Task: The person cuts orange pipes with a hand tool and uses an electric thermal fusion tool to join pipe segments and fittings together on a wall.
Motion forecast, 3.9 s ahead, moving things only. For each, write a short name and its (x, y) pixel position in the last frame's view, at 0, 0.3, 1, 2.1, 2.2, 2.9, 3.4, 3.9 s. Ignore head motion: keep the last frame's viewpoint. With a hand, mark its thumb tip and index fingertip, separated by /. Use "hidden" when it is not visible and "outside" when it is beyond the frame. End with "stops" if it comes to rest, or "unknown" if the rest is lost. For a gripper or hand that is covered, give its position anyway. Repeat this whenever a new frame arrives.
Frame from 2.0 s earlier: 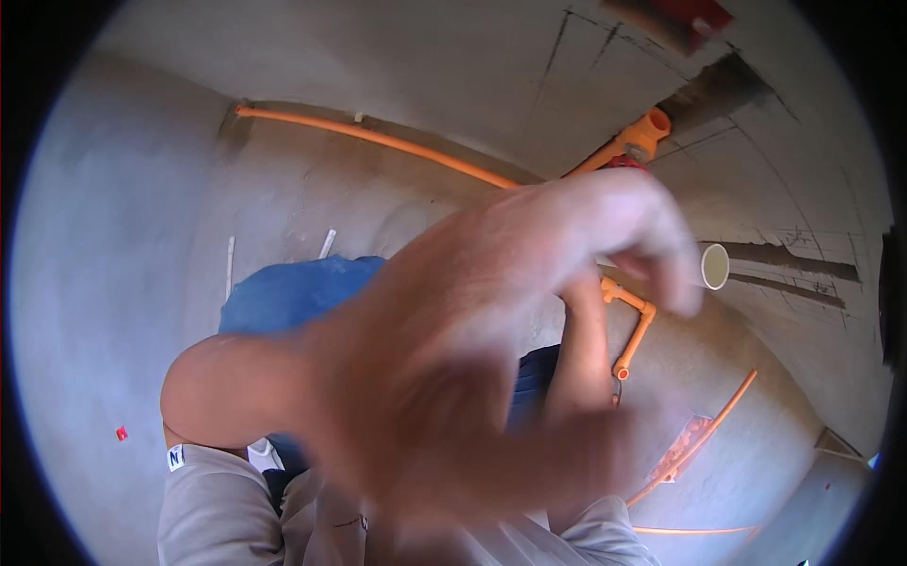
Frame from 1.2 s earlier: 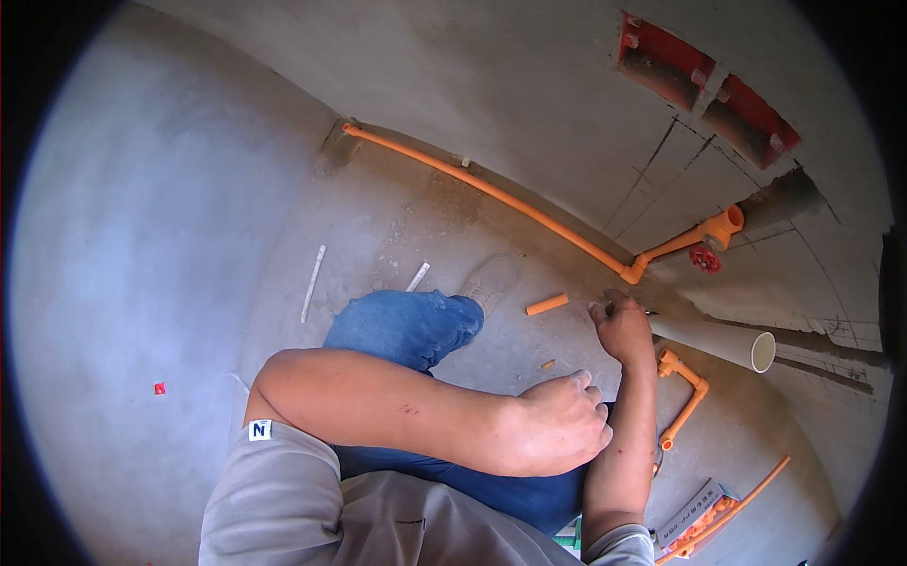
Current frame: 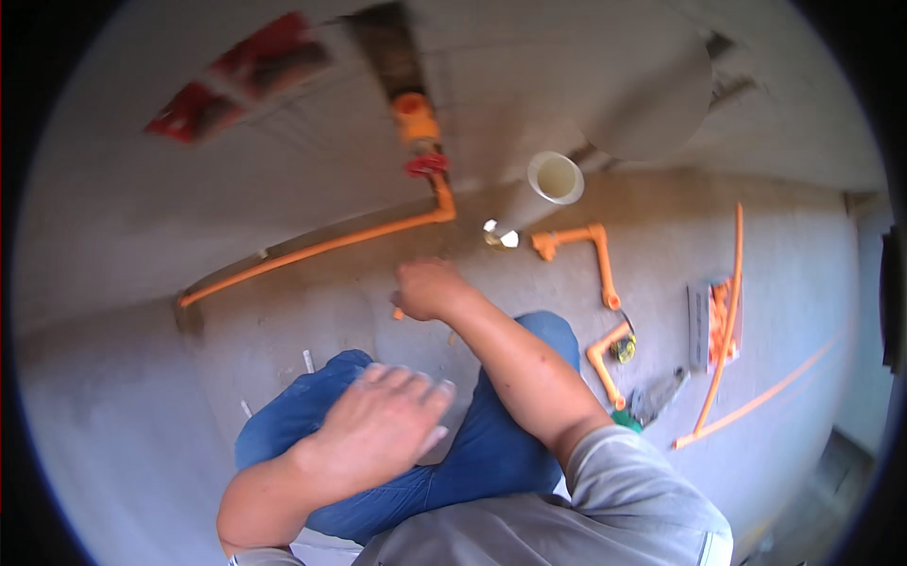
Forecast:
orange pipe assembly with elbow fittings: (595, 354) (595, 354) (602, 344) (639, 349) (661, 358) (620, 367) (688, 421) (613, 440)
left hand: (440, 435)/(446, 396) (421, 422)/(427, 378) (395, 384)/(415, 337) (456, 357)/(462, 329) (518, 374)/(524, 327) (440, 245)/(424, 209) (427, 278)/(422, 243) (470, 331)/(468, 299)
right hand: (400, 297)/(409, 285) (409, 299)/(398, 287) (590, 354)/(597, 346) (624, 360)/(625, 353) (643, 378)/(640, 364) (624, 387)/(602, 371) (678, 415)/(679, 416) (600, 429)/(603, 435)

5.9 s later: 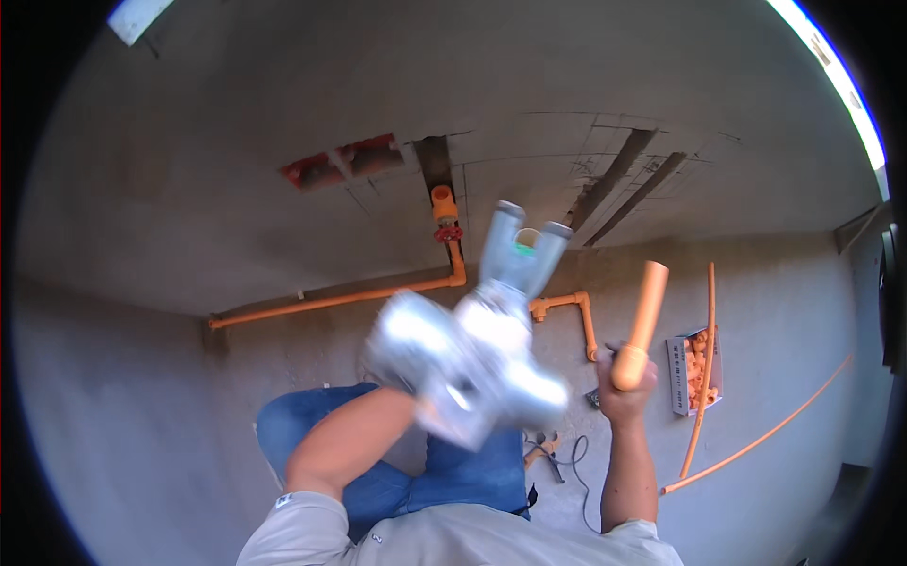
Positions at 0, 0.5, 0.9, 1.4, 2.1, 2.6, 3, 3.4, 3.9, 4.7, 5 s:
orange pipe assembly with elbow fittings: (631, 361) (481, 321) (445, 278) (458, 247) (462, 251) (460, 255) (484, 259) (545, 323) (546, 360) (589, 340) (588, 310)
green and silver pipe fusion welder: (489, 333) (338, 252) (267, 291) (239, 298) (283, 300) (328, 291) (338, 270) (399, 305) (399, 290) (408, 297) (418, 293)
left hand: (500, 329)/(502, 318) (359, 344)/(357, 342) (336, 365)/(327, 363) (316, 374)/(305, 364) (328, 372)/(325, 369) (340, 370)/(335, 369) (345, 376)/(340, 366) (399, 392)/(394, 396) (402, 366)/(400, 371) (403, 366)/(410, 370) (419, 364)/(423, 368)
right hand: (608, 356)/(617, 349) (457, 345)/(458, 312) (415, 281)/(438, 257) (442, 246)/(457, 228) (444, 254)/(456, 237) (442, 256)/(455, 243) (464, 263)/(478, 237) (521, 322)/(539, 302) (527, 358)/(559, 339) (565, 338)/(600, 312) (564, 311)/(593, 281)

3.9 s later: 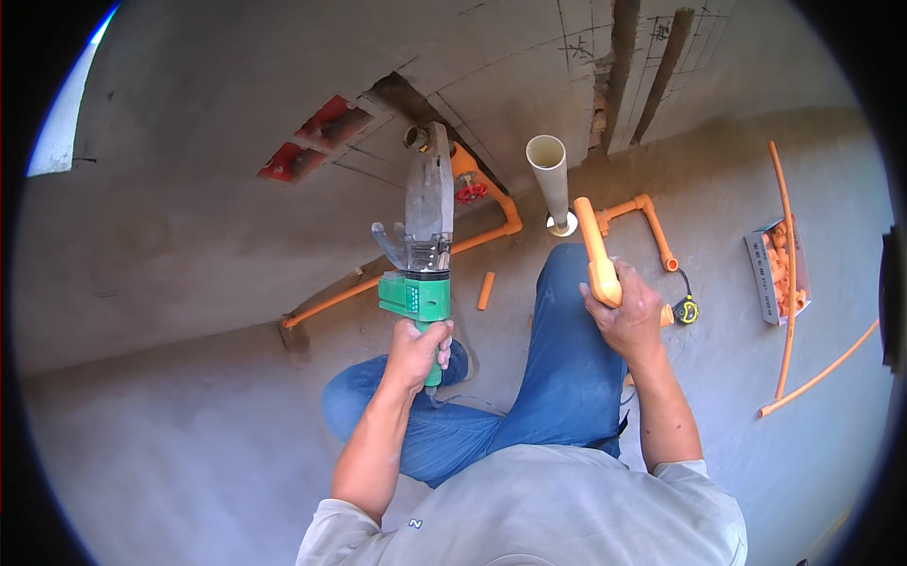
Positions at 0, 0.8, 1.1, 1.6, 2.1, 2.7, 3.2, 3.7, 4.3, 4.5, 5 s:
orange pipe assembly with elbow fittings: (605, 283) (639, 253) (619, 218) (484, 100) (411, 71) (389, 65) (384, 67) (377, 67) (378, 68) (375, 71) (373, 75)
green and silver pipe fusion welder: (428, 243) (436, 248) (442, 242) (451, 246) (476, 238) (506, 234) (533, 236) (541, 240) (554, 252) stops
left hand: (451, 320)/(450, 326) (447, 320)/(459, 323) (462, 315)/(471, 318) (483, 314)/(488, 317) (514, 312)/(514, 321) (546, 311)/(549, 309) (556, 316)/(559, 303) (555, 322)/(566, 318) (560, 332)/(569, 330) (561, 335)/(569, 334) (555, 336)/(565, 334)
right hand: (584, 285)/(615, 256) (611, 255)/(643, 216) (591, 225)/(616, 179) (457, 117)/(494, 96) (390, 94)/(432, 68) (375, 94)/(416, 69) (373, 91)/(413, 72) (372, 91)/(407, 76) (372, 93)/(412, 74) (369, 96)/(409, 76) (371, 101)/(406, 78)

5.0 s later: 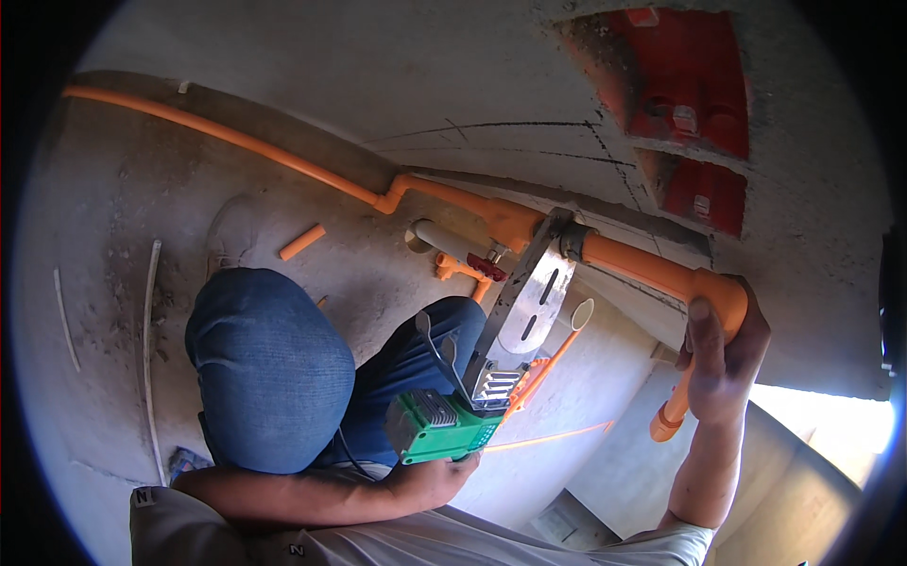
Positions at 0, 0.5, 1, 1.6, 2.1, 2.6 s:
orange pipe assembly with elbow fittings: (721, 297) (718, 305) (715, 314) stops
right hand: (699, 294)/(695, 292) (697, 305)/(694, 291) (688, 316)/(694, 293) (686, 319)/(692, 298) stops

